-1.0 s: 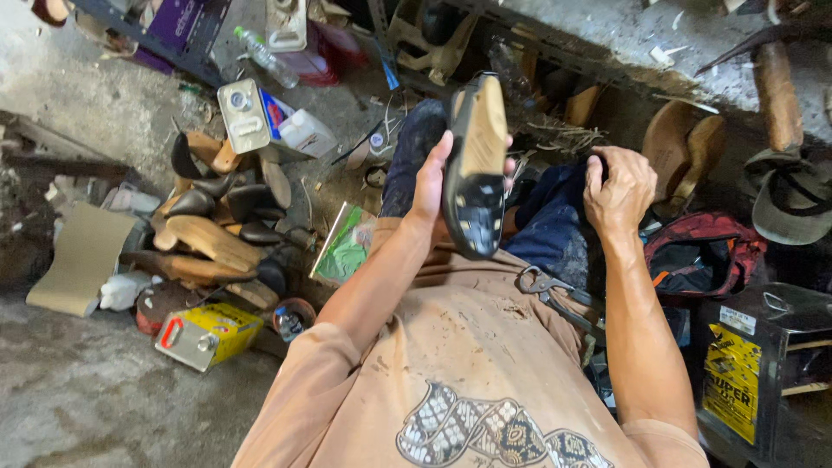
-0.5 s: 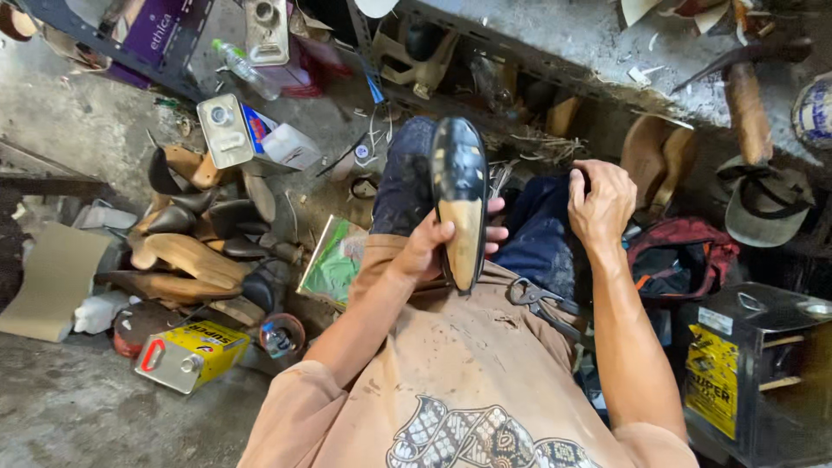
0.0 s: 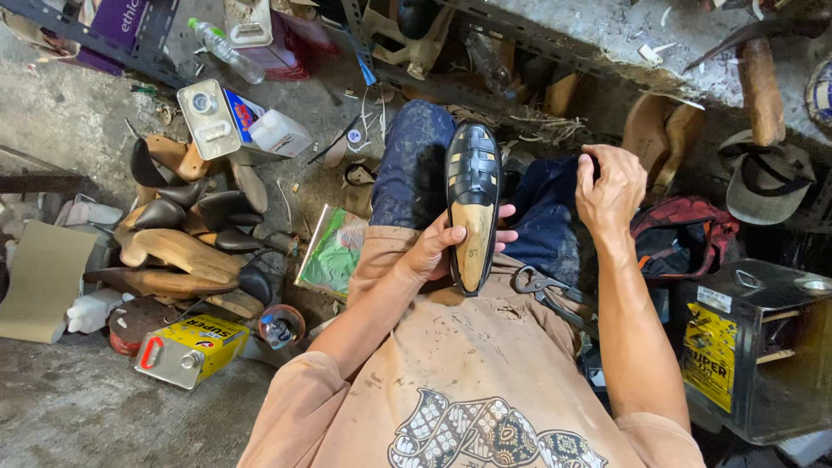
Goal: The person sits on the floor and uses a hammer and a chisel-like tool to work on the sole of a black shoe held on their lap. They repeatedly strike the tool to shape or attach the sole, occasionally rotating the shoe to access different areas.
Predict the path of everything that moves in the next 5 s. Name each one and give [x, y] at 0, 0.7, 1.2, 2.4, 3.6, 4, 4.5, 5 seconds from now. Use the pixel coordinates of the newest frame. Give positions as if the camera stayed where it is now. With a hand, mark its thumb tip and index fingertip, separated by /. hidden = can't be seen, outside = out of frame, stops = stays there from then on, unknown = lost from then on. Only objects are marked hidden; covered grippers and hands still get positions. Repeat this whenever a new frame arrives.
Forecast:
black shoe on wooden last: [473, 205] [482, 194] [499, 205] [532, 175] [540, 183] [542, 188] [533, 183] [545, 202]
metal pincers with dark handles: [546, 291] [546, 291] [546, 291] [539, 305] [514, 259] [507, 258] [531, 351] [528, 264]
left hand: [464, 231]/[489, 196] [502, 245]/[485, 184] [487, 176]/[494, 127] [499, 186]/[498, 158] [497, 199]/[494, 173] [495, 207]/[500, 182] [475, 190]/[476, 167] [512, 230]/[515, 199]
right hand: [583, 156]/[582, 151] [491, 207]/[499, 174] [513, 213]/[522, 159] [554, 314]/[563, 306] [520, 279]/[516, 296] [525, 288]/[518, 248] [546, 360]/[540, 327] [557, 287]/[549, 243]

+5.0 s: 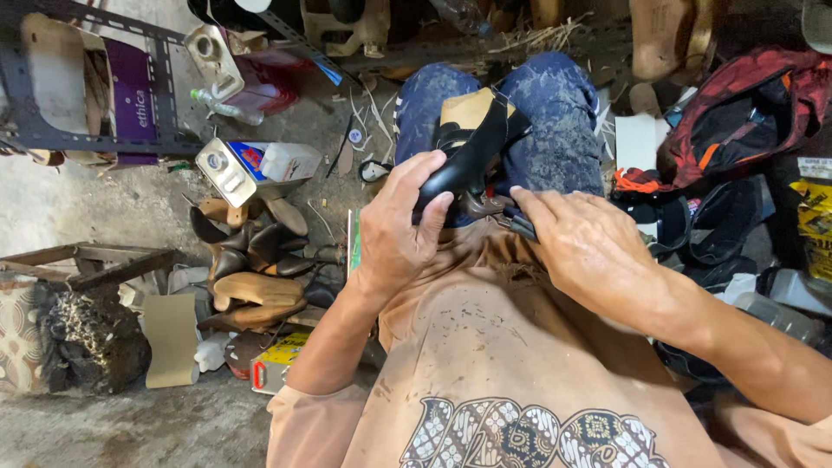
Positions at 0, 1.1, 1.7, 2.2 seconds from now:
black shoe on wooden last: [471, 149] [468, 156] [456, 134] [456, 136]
metal pincers with dark handles: [504, 214] [504, 236] [581, 254] [460, 221]
left hand: [442, 193]/[440, 157] [448, 213]/[446, 173] [392, 162]/[408, 131] [424, 177]/[413, 142]
right hand: [542, 231]/[518, 186] [554, 262]/[532, 224] [578, 246]/[560, 246] [489, 238]/[483, 210]

